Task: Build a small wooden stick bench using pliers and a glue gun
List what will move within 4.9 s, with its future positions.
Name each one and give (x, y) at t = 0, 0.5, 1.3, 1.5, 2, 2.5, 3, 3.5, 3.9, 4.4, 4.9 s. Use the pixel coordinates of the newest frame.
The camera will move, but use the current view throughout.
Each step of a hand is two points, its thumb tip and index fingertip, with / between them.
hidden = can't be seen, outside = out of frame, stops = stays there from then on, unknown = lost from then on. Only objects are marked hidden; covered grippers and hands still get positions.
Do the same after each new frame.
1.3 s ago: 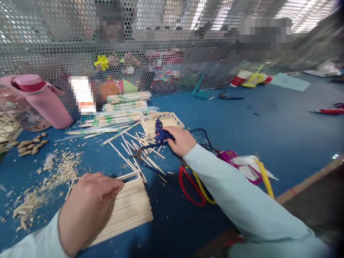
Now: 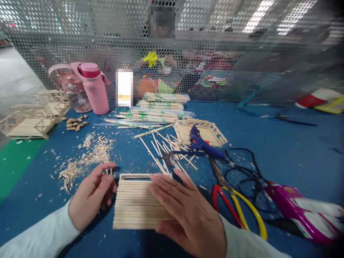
slatted wooden stick bench: (142, 203) (143, 202) (146, 205) (148, 202) (150, 200) (147, 196) (144, 197) (147, 207) (144, 207) stops
left hand: (115, 172)/(115, 166) (120, 185)/(116, 165) (123, 196)/(129, 178) (119, 187)/(116, 181) (125, 189)/(124, 190) (121, 192)/(118, 187) (118, 192)/(114, 185) (123, 191)/(119, 186) (121, 192)/(116, 196) (122, 194)/(117, 203) (122, 192)/(118, 201)
right hand: (154, 227)/(147, 188) (156, 223)/(147, 187) (180, 186)/(173, 185) (180, 183)/(178, 183) (171, 197)/(177, 196) (176, 193)/(173, 194) (184, 186)/(181, 203) (181, 178)/(185, 195) (193, 165)/(212, 182) (176, 177)/(182, 180) (181, 176)/(180, 181)

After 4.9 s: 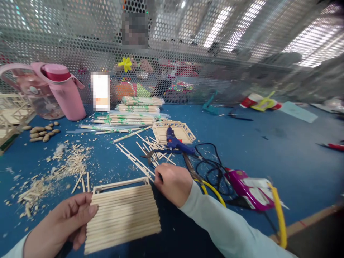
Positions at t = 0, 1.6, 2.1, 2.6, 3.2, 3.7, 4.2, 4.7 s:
thin wooden stick: (138, 162) (85, 244) (107, 216) (123, 196) (103, 211) (130, 185) stops
right hand: (159, 174)/(159, 179) (158, 200)/(159, 196) (174, 164)/(179, 178) (163, 172)/(168, 173) (158, 208)/(147, 201) (160, 177)/(158, 181) (159, 177)/(157, 182) (158, 179)/(156, 183)

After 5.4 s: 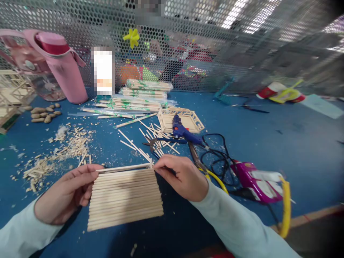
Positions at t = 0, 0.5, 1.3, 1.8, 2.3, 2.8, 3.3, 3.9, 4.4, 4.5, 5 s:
thin wooden stick: (130, 168) (129, 169) (128, 168) (127, 169) (127, 168) (128, 167) (129, 168) (127, 170) (150, 170) (150, 169) (151, 158)
left hand: (102, 170)/(104, 169) (92, 164)/(94, 162) (94, 170)/(97, 167) (101, 168)/(97, 161) (102, 169)/(97, 160) (101, 171)/(98, 161) (100, 181)/(99, 169) (78, 170)/(83, 167) (139, 175)/(149, 164) (145, 172)/(150, 164) (138, 170)/(138, 169)
right hand: (159, 166)/(155, 172) (159, 166)/(154, 171) (159, 166)/(155, 172) (159, 168)/(157, 172) (158, 166)/(156, 171) (158, 164)/(155, 171) (157, 165)/(155, 171) (159, 164)/(158, 168) (157, 171)/(152, 172) (156, 173)/(152, 173) (168, 159)/(165, 145)

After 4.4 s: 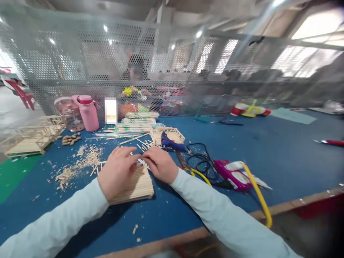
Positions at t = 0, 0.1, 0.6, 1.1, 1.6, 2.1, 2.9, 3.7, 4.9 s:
blue-handled cutting pliers: (153, 155) (153, 155) (153, 155) (158, 145) (151, 130) (154, 138) (145, 150) (144, 152) (154, 151)
thin wooden stick: (141, 158) (140, 158) (140, 150) (136, 145) (144, 155) (155, 177) (126, 141) (133, 146) (133, 147)
left hand: (134, 160)/(140, 156) (137, 159)/(142, 158) (133, 156)/(134, 160) (132, 150)/(134, 155) (140, 160)/(144, 163) (151, 175)/(155, 181) (128, 145)/(130, 152) (136, 155)/(134, 161) (129, 152)/(137, 146)
right hand: (144, 158)/(142, 161) (143, 157)/(142, 160) (150, 149)/(148, 143) (159, 150)/(160, 153) (162, 145)/(163, 155) (159, 171)/(139, 145) (152, 169)/(139, 146) (149, 169)/(140, 149) (155, 161)/(154, 156)

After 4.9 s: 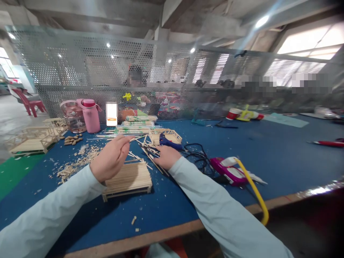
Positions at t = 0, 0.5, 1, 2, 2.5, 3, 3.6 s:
thin wooden stick: (132, 139) (133, 149) (133, 159) (125, 160) (125, 162) (125, 161) (128, 157)
left hand: (129, 143)/(136, 139) (128, 150)/(134, 136) (126, 152)/(132, 138) (112, 160)/(112, 163) (111, 162)/(111, 165) (110, 164)/(111, 164) (115, 163)/(121, 156)
right hand: (153, 158)/(152, 153) (166, 142)/(168, 145) (142, 155)/(139, 159) (141, 158)/(138, 162) (142, 162)/(140, 163) (143, 160)/(140, 163) (145, 158)/(140, 162)

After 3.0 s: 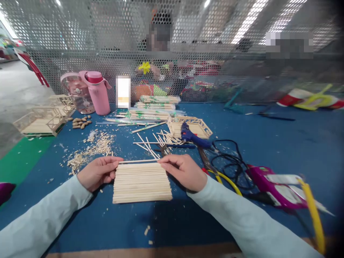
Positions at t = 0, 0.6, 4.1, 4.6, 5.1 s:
blue hot glue gun: (191, 136) (191, 136) (190, 139) (133, 141) (131, 142)
thin wooden stick: (139, 161) (143, 159) hidden (98, 140) (97, 144)
left hand: (122, 165)/(122, 162) (127, 168)/(135, 159) unknown
right hand: (161, 163)/(157, 165) (165, 163)/(158, 165) (198, 151)/(190, 156) (147, 151)/(142, 153) (143, 152)/(140, 152)

